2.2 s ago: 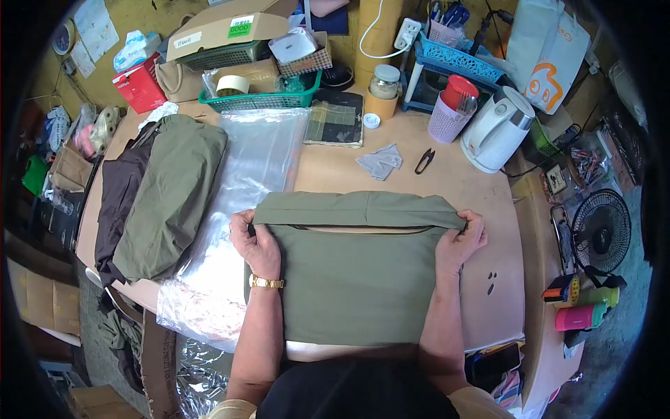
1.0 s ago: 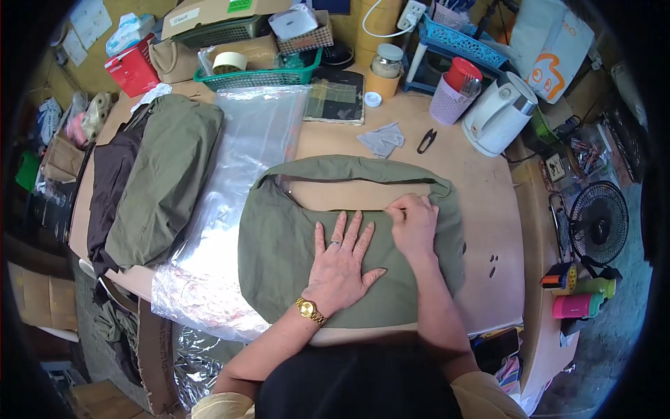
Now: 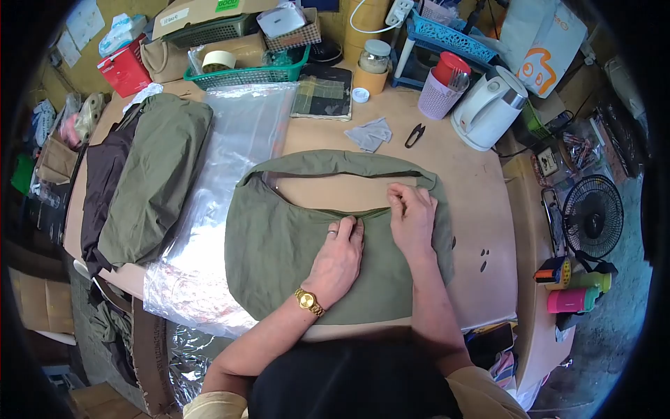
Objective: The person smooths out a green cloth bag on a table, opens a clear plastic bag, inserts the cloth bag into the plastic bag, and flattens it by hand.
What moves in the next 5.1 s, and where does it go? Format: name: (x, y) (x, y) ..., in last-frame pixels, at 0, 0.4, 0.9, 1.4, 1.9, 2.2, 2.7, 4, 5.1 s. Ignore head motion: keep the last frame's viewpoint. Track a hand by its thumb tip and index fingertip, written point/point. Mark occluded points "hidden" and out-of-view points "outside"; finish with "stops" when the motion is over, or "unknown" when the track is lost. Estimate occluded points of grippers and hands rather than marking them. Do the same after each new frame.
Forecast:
olive green cloth shoulder bag: (339, 255) (339, 255) (341, 250) (337, 252) (337, 252) (337, 252) (337, 252) (350, 251) (351, 245)
left hand: (357, 244)/(357, 219) (358, 247)/(358, 220) (352, 241)/(337, 199) (365, 291)/(362, 251) (268, 322)/(273, 268) (247, 301)/(260, 288) (204, 294)/(204, 276) (286, 185)/(285, 155) (257, 173)/(263, 163)
right hand: (393, 193)/(393, 190) (385, 196)/(387, 198) (396, 205)/(407, 204) (400, 198)/(422, 181) (382, 255)/(390, 223) (391, 256)/(394, 224) (379, 273)/(394, 225) (436, 190)/(453, 165) (437, 184)/(439, 178)

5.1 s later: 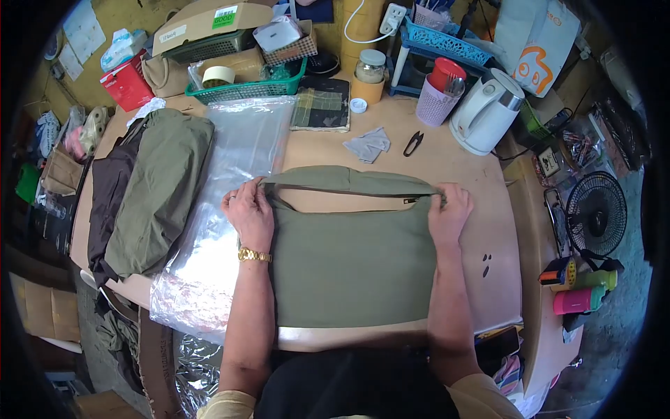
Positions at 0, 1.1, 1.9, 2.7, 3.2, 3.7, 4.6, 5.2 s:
left hand: (258, 186)/(264, 177) (178, 322)/(177, 314) (199, 266)/(195, 255) (188, 259)/(184, 250) (189, 257)/(183, 247) (198, 264)/(192, 249) (168, 242)/(175, 237) (168, 264)/(161, 255)
right hand: (435, 191)/(438, 186) (239, 312)/(233, 290) (200, 321)/(195, 316) (319, 242)/(322, 241) (319, 244)/(321, 243) (318, 247)/(319, 244) (205, 318)/(191, 299) (179, 283)/(182, 240)

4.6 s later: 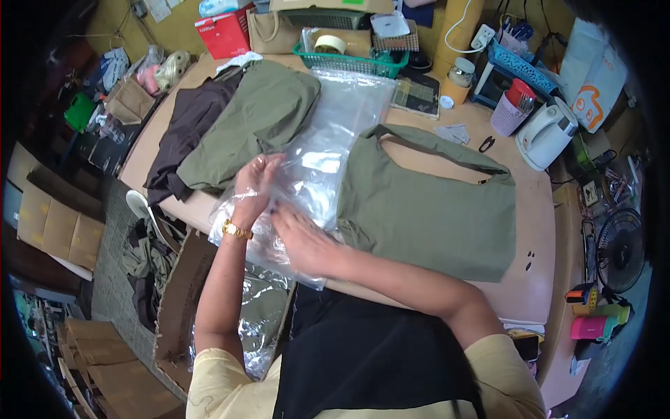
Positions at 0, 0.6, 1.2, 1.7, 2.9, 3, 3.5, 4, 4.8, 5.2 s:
clear plastic bag: hidden (300, 163) (302, 172) (305, 175) (163, 292) (157, 331) (338, 283) (409, 272) (401, 267) (407, 259)
left hand: (277, 158)/(282, 158) (254, 187)/(249, 177) (258, 216)/(258, 215) (268, 223)/(268, 225) (101, 382)/(95, 368) (104, 386)/(99, 373) (388, 302)/(383, 291) (412, 268)/(410, 230) (360, 237)/(349, 230) (388, 201)/(388, 206)
right hand: (286, 241)/(276, 220) (264, 205)/(279, 167) (264, 222)/(262, 204) (273, 227)/(279, 221) (275, 198)/(276, 190) (275, 214)/(276, 209) (365, 235)/(353, 247) (472, 226)/(469, 225) (407, 250)/(415, 206) (396, 197)/(398, 201)

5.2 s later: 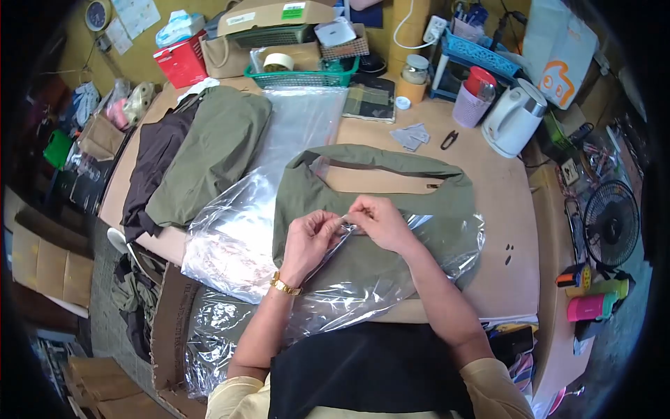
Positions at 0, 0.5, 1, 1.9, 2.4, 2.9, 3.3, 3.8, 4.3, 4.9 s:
left hand: (339, 219)/(340, 224) (327, 206)/(331, 222) (330, 211)/(331, 232) (327, 217)/(327, 226) (324, 215)/(324, 222) (326, 212)/(323, 225) (333, 217)/(330, 222) (332, 222)/(324, 204) (329, 221)/(325, 210) (338, 229)/(336, 220)
right hand: (348, 213)/(351, 216) (345, 221)/(354, 224) (320, 234)/(341, 242) (341, 220)/(345, 222) (343, 223)/(350, 223) (344, 221)/(356, 223) (336, 225)/(349, 226) (342, 221)/(346, 219) (343, 227)/(350, 229) (346, 223)/(350, 225)

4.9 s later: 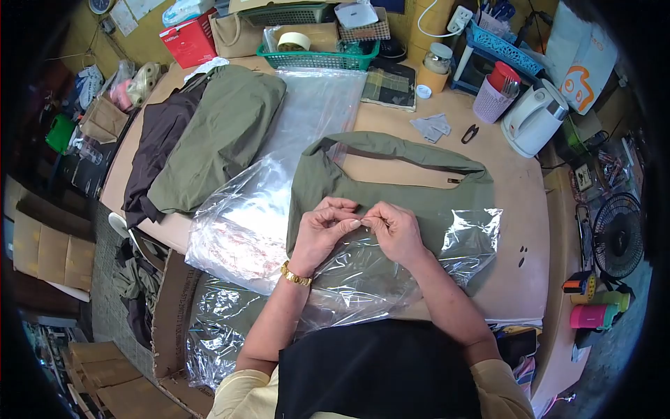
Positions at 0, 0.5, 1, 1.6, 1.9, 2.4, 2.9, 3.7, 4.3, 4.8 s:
clear plastic bag: (375, 268) (373, 267) (374, 268) (373, 271) (374, 270) (365, 270) (371, 263) (374, 285) (374, 282) (376, 254)
left hand: (358, 222)/(356, 213) (353, 214)/(350, 220) (349, 214)/(341, 227) (346, 214)/(340, 225) (351, 214)/(342, 225) (273, 198)/(270, 220) (259, 209)/(260, 232) (344, 235)/(322, 250) (303, 212)/(319, 219) (292, 231)/(287, 226)
right hand: (366, 217)/(370, 218) (360, 220)/(369, 221) (360, 221)/(369, 224) (356, 221)/(371, 227) (362, 218)/(368, 220) (415, 232)/(434, 231) (480, 204)/(477, 211) (350, 236)/(352, 234) (376, 268)/(385, 270) (501, 199)/(497, 205)

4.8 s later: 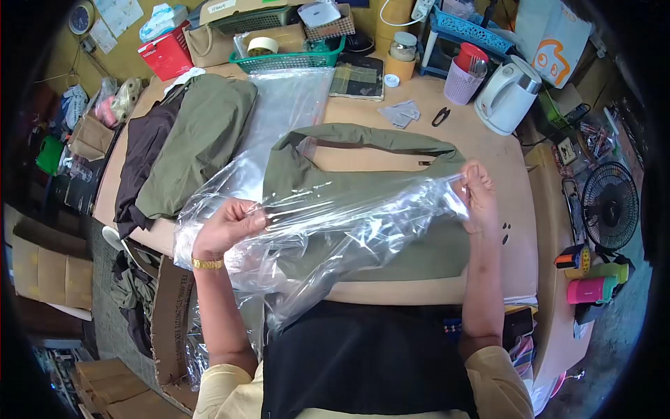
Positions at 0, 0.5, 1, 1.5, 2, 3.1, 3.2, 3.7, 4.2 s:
olive green cloth shoulder bag: (366, 209) (366, 209) (366, 209) (366, 209) (366, 209) (366, 209) (366, 209) (366, 209) (378, 203)
clear plastic bag: (340, 236) (341, 239) (324, 253) (357, 241) (330, 224) (312, 239) (328, 236) (368, 241) (331, 135)
left hand: (261, 221)/(259, 218) (263, 208)/(266, 209) (215, 188)/(240, 184) (280, 239)/(282, 239) (236, 180)/(249, 188) (200, 173)/(209, 178) (210, 187)/(220, 191) (241, 284)/(265, 252) (353, 215)/(330, 177)
right hand: (467, 173)/(463, 179) (484, 191)/(477, 201) (434, 228)/(435, 250) (472, 186)/(463, 192) (428, 223)/(416, 233) (414, 292)/(406, 287) (455, 233)/(437, 243) (521, 211)/(487, 190) (416, 226)/(424, 183)

